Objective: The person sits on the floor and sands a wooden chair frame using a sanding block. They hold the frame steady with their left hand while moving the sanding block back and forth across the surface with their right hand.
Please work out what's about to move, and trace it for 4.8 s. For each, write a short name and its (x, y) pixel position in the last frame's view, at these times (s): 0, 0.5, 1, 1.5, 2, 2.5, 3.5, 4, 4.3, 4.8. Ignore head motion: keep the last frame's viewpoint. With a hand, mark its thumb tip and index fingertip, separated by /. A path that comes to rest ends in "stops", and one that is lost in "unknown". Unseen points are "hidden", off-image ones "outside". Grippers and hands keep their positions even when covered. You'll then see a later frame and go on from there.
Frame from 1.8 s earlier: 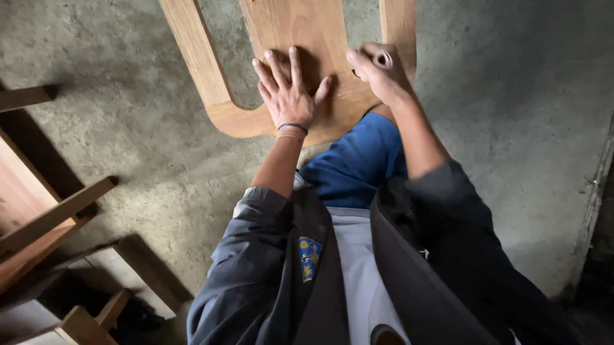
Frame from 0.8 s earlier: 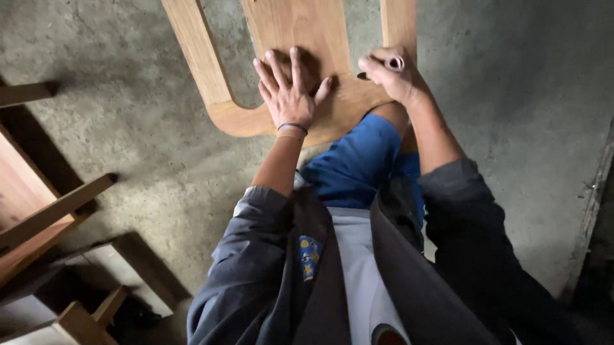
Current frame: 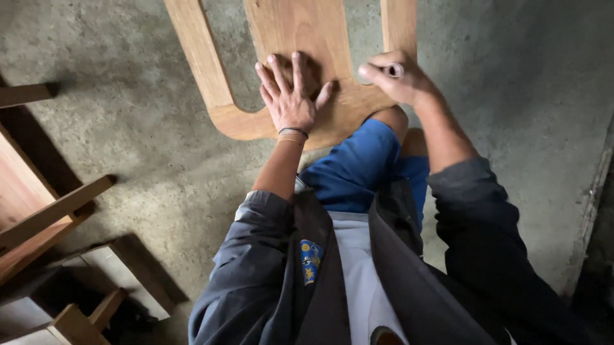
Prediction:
rolled sandpaper tube: (387, 72) (399, 75) (401, 79) (388, 80) (397, 79) (427, 72) (425, 74) (411, 88) (405, 89) (393, 83)
left hand: (334, 85)/(295, 55) (333, 84)/(293, 54) (333, 85)/(294, 54) (333, 87)/(294, 56) (332, 86)/(294, 55) (329, 84)/(290, 54) (345, 126)/(324, 68) (338, 143)/(324, 71) (337, 146)/(322, 71) (335, 149)/(323, 70)
right hand: (362, 70)/(388, 80) (373, 71)/(400, 86) (376, 68)/(404, 89) (373, 69)/(383, 90) (375, 62)/(396, 89) (400, 56)/(422, 89) (419, 53)/(420, 87) (391, 72)/(408, 97) (379, 78)/(403, 101) (373, 74)/(395, 92)

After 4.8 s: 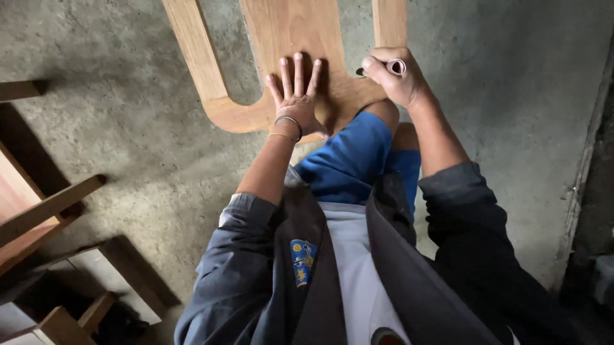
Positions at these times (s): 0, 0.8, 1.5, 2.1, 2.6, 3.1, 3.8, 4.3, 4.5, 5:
rolled sandpaper tube: (386, 69) (383, 72) (388, 70) (392, 76) (385, 68) (381, 76) (383, 69) (383, 68) (390, 66) (404, 75)
right hand: (366, 60)/(388, 78) (363, 67)/(389, 78) (368, 67)/(394, 78) (365, 70)/(397, 87) (365, 57)/(373, 76) (361, 60)/(376, 86) (362, 52)/(383, 75) (362, 58)/(384, 76) (367, 56)/(388, 77) (384, 66)/(399, 87)

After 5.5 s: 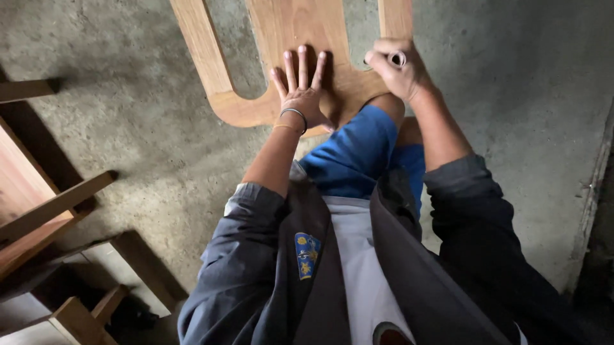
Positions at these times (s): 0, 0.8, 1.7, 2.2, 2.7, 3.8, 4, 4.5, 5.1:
rolled sandpaper tube: (388, 60) (391, 56) (403, 59) (418, 55) (388, 57) (396, 54) (405, 55) (390, 57) (399, 62)
right hand: (367, 54)/(390, 68) (372, 51)/(381, 67) (384, 37)/(400, 67) (397, 29)/(402, 61) (370, 44)/(384, 67) (382, 37)/(390, 63) (378, 41)/(381, 68) (375, 38)/(386, 64) (374, 46)/(393, 72)

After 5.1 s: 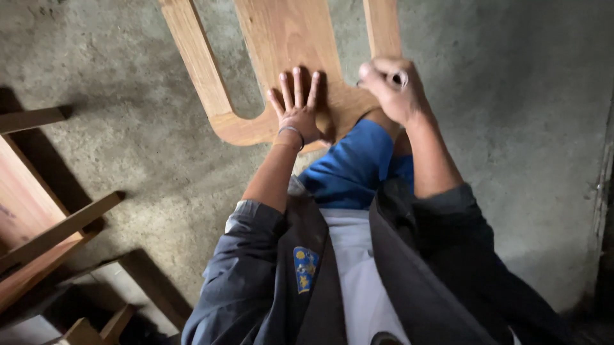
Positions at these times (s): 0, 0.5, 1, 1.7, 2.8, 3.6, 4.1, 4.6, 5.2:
rolled sandpaper tube: (386, 80) (368, 78) (378, 78) (370, 77) (385, 81) (392, 67) (375, 69) (394, 70) (480, 53)
left hand: (328, 141)/(316, 75) (331, 140)/(315, 72) (332, 146)/(314, 74) (329, 144)/(316, 74) (331, 141)/(316, 75) (332, 143)/(314, 75) (333, 146)/(315, 75) (328, 138)/(316, 74) (369, 107)/(370, 76)
right hand: (361, 67)/(381, 90) (352, 62)/(368, 84) (357, 59)/(372, 84) (342, 68)/(357, 89) (360, 70)/(380, 94) (371, 56)/(384, 77) (357, 58)/(378, 72) (367, 61)/(388, 81) (477, 30)/(490, 59)

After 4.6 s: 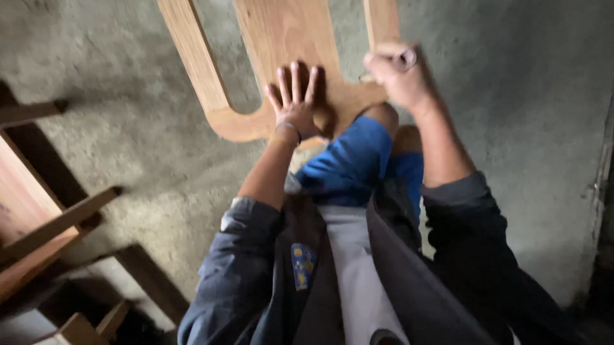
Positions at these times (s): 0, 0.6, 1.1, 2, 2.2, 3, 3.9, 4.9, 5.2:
rolled sandpaper tube: (392, 65) (480, 49) (429, 48) (431, 50) (422, 64) (423, 102) (413, 91) (417, 73) (420, 81)
left hand: (326, 135)/(314, 69) (368, 104)/(369, 72) (378, 114)/(366, 113) (346, 85)/(330, 56) (317, 52)/(336, 51) (300, 34)/(309, 81) (390, 100)/(397, 100) (354, 55)/(361, 47) (328, 56)/(339, 57)
right hand: (366, 56)/(386, 76) (478, 24)/(491, 55) (417, 22)/(431, 50) (471, 2)/(460, 41) (492, 26)/(472, 64) (476, 106)/(465, 119) (474, 51)/(465, 82) (536, 60)/(518, 59) (517, 62)/(505, 70)

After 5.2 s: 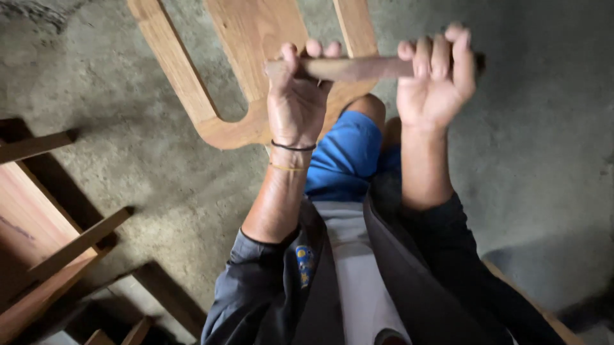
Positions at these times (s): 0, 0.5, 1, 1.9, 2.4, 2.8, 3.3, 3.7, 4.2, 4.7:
rolled sandpaper tube: (374, 68) (314, 79) (300, 90) (302, 103) (296, 108) (300, 102) (332, 94) (339, 95) (378, 96) (405, 70)
left hand: (283, 55)/(294, 54) (269, 34)/(287, 35) (246, 19)/(269, 62) (264, 42)/(282, 82) (262, 39)/(269, 89) (265, 32)/(277, 87) (322, 72)/(327, 56) (302, 61)/(318, 54) (341, 70)/(336, 78) (331, 88)/(318, 53)
right hand: (465, 38)/(455, 48) (349, 102)/(367, 106) (322, 130)/(345, 137) (322, 138)/(337, 158) (318, 135)/(336, 161) (323, 128)/(338, 132) (350, 114)/(364, 156) (398, 107)/(363, 100) (349, 98)/(349, 77) (392, 68)/(383, 62)

